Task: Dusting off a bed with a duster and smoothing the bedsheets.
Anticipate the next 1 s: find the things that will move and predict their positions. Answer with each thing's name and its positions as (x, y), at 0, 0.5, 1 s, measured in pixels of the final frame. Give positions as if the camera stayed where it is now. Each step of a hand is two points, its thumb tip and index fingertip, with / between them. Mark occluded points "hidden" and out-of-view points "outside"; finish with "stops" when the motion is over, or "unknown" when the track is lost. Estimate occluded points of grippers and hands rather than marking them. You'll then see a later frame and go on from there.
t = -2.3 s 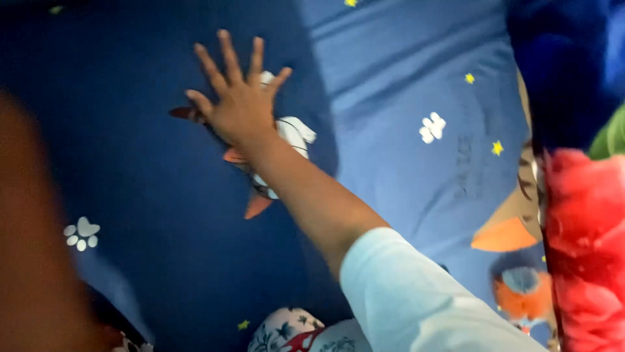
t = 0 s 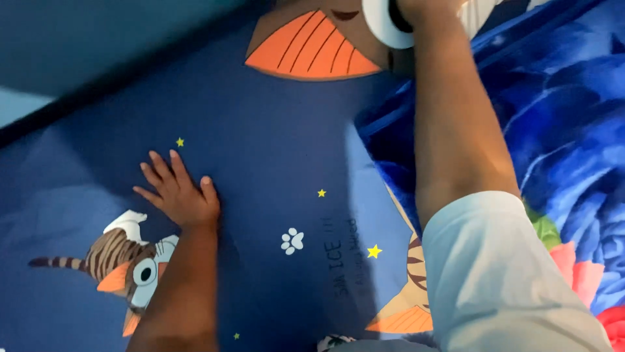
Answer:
left hand: (202, 175)/(171, 154) (210, 180)/(177, 157) (214, 174)/(186, 153)

